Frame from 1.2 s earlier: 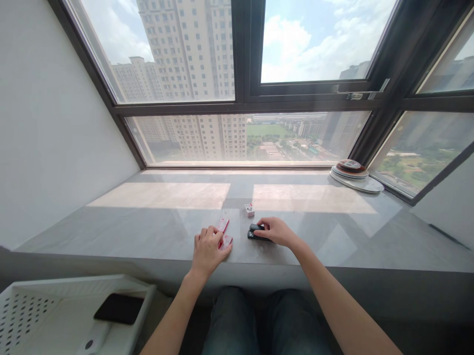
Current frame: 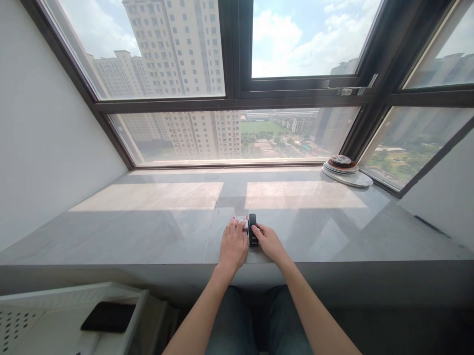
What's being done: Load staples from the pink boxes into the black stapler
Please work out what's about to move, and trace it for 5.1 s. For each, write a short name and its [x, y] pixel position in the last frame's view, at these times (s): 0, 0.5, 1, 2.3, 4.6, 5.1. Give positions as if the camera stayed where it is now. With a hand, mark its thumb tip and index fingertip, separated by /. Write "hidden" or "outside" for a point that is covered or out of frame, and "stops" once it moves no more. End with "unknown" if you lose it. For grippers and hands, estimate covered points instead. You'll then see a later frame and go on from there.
black stapler: [253, 230] [206, 228] stops
small white patterned box: [243, 221] [198, 222] stops
left hand: [245, 234]/[248, 225] [198, 234]/[204, 226] [192, 231]/[198, 223] [248, 236]/[245, 222] unknown
right hand: [253, 227]/[250, 230] [208, 228]/[207, 229] [204, 226]/[204, 228] [264, 236]/[266, 222] [263, 235]/[264, 222] unknown

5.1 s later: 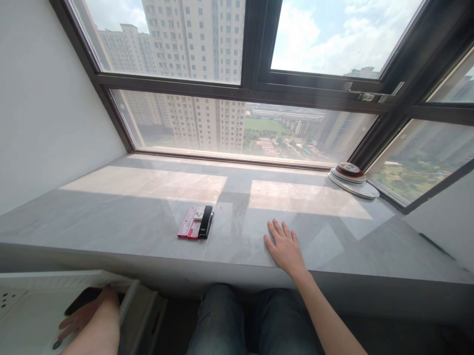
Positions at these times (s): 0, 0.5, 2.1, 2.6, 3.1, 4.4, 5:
black stapler: [206, 222] [206, 222] [225, 227] [248, 226] [264, 226] stops
pink staple box: [194, 230] [194, 230] [194, 230] [194, 230] [194, 230] [260, 244] [271, 246]

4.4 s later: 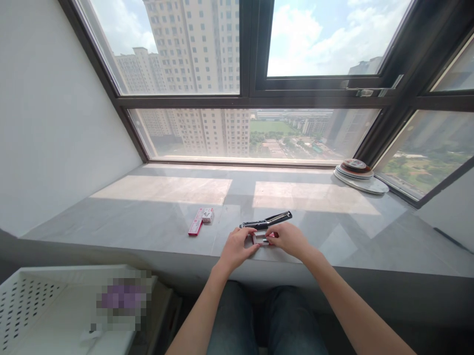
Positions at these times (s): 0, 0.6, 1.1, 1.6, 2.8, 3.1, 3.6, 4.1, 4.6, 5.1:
black stapler: [266, 222] [266, 222] [266, 224] [268, 226] [257, 226] [256, 228] [288, 232] [270, 232] stops
pink staple box: [261, 240] [270, 240] [271, 242] [265, 242] [265, 242] [265, 242] [249, 235] [262, 240] stops
pink staple box: [195, 228] [195, 228] [195, 228] [195, 228] [195, 228] [195, 228] [195, 228] [195, 228] [213, 237] [249, 245]
left hand: [258, 245]/[258, 232] [257, 245]/[256, 230] [250, 232]/[247, 226] [251, 236]/[249, 230] [251, 236]/[248, 229] [247, 236]/[248, 229] [250, 244]/[261, 227] [254, 240]/[251, 220] [217, 241]/[212, 229] [255, 250]/[248, 231]
right hand: [271, 237]/[270, 238] [279, 237]/[277, 234] [271, 244]/[268, 236] [255, 228]/[252, 228] [259, 226]/[260, 222] [262, 228]/[262, 229] [290, 230]/[285, 231] [275, 231]/[270, 232] stops

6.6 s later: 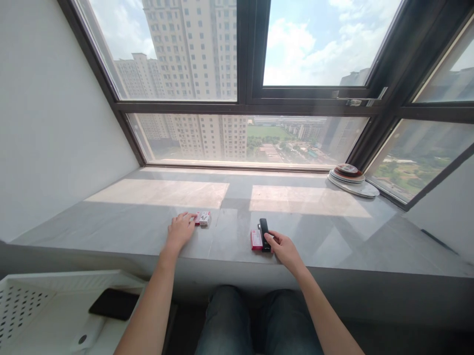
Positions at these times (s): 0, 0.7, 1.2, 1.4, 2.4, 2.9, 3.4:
black stapler: [264, 235] [264, 235] [266, 234] [266, 235] [262, 233] [318, 229] [329, 230]
pink staple box: [256, 248] [256, 248] [256, 248] [256, 248] [255, 248] [314, 244] [322, 241]
pink staple box: [256, 239] [256, 239] [256, 239] [256, 239] [255, 244] [314, 240] [322, 237]
pink staple box: [196, 219] [241, 235] [258, 237] [258, 237] [254, 236] [313, 233] [323, 232]
small white patterned box: [204, 219] [204, 219] [204, 219] [204, 219] [249, 223] [280, 222] [314, 221]
left hand: [194, 220]/[196, 214] [246, 246]/[244, 229] [266, 254]/[262, 228] [239, 225]/[233, 211] [250, 223]/[250, 225] [305, 221]/[303, 220] [306, 221]/[302, 215]

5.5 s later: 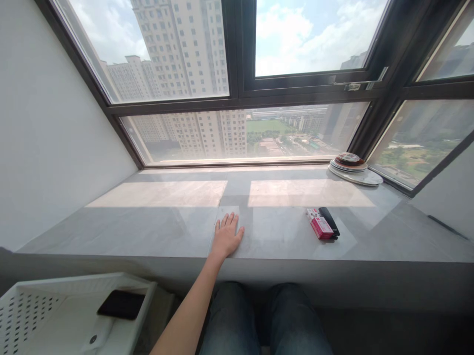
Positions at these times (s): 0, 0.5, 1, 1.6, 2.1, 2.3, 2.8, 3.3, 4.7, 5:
black stapler: [330, 223] [330, 223] [330, 223] [330, 221] [293, 222] [257, 221] [263, 226] [264, 225] [248, 225] [264, 225]
pink staple box: [322, 235] [322, 235] [322, 235] [320, 234] [284, 234] [249, 235] [241, 233] [233, 231] stops
pink staple box: [322, 231] [322, 231] [322, 231] [320, 230] [284, 230] [250, 231] [233, 231] [219, 219] stops
pink staple box: [323, 225] [323, 225] [323, 225] [321, 224] [284, 224] [249, 224] [234, 224] [212, 220] [206, 237] [206, 237]
small white patterned box: [313, 214] [313, 214] [313, 214] [312, 213] [282, 213] [250, 213] [246, 209] stops
left hand: [242, 228]/[239, 216] [242, 228]/[239, 216] [242, 228]/[239, 216] [243, 228]/[241, 216] [241, 224]/[240, 217] [236, 220]/[240, 218] [238, 230]/[228, 220] [215, 222]/[210, 220] [254, 248]/[254, 233] [249, 249]/[249, 233]

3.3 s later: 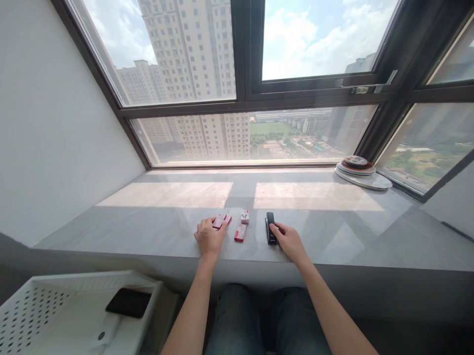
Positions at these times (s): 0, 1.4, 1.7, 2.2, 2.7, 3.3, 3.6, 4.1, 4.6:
black stapler: [271, 228] [256, 228] [272, 228] [275, 229] stops
pink staple box: [240, 233] [240, 233] [240, 233] [261, 244] [257, 245] [252, 242] [252, 243] [265, 244] [266, 243]
pink staple box: [218, 222] [213, 238] stops
left hand: [222, 223]/[217, 222] [262, 250]/[261, 236] [257, 251]/[257, 235] [258, 253]/[255, 242] [256, 252]/[254, 242] [254, 252]/[254, 238] [253, 251]/[252, 237] [250, 241]/[247, 246] [259, 240]/[259, 237]
right hand: [273, 226]/[271, 226] [253, 227]/[254, 222] [292, 215]/[286, 215] [270, 241]/[273, 247] [258, 228]/[255, 231] [250, 228]/[251, 229] [252, 240]/[252, 241] [279, 241]/[280, 248] [293, 231]/[293, 227]

